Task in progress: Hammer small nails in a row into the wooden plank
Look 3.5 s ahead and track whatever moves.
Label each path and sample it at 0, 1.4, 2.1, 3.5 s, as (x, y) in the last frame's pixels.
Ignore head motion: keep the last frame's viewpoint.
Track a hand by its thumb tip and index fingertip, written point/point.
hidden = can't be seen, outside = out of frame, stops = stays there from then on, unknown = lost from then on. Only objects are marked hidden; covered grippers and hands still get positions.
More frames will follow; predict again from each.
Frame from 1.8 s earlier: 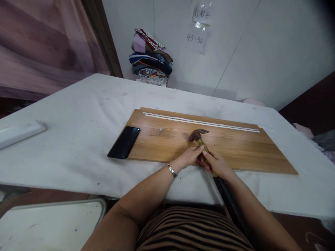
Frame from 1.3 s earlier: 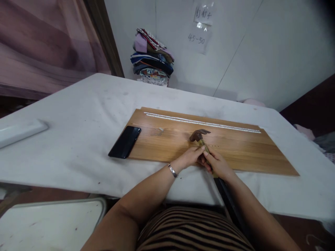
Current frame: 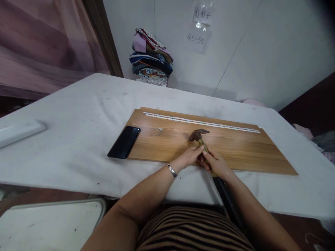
right hand: (203, 151)/(201, 155) (203, 151)/(201, 154) (202, 151)/(200, 152) (202, 154)/(199, 148)

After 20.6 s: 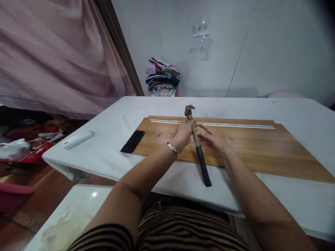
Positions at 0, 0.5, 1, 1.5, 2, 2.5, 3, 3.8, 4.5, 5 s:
right hand: (200, 134)/(197, 126) (201, 137)/(198, 132) (197, 142)/(194, 134) (193, 145)/(190, 140) (192, 146)/(190, 141) (195, 143)/(192, 137) (193, 145)/(190, 139) stops

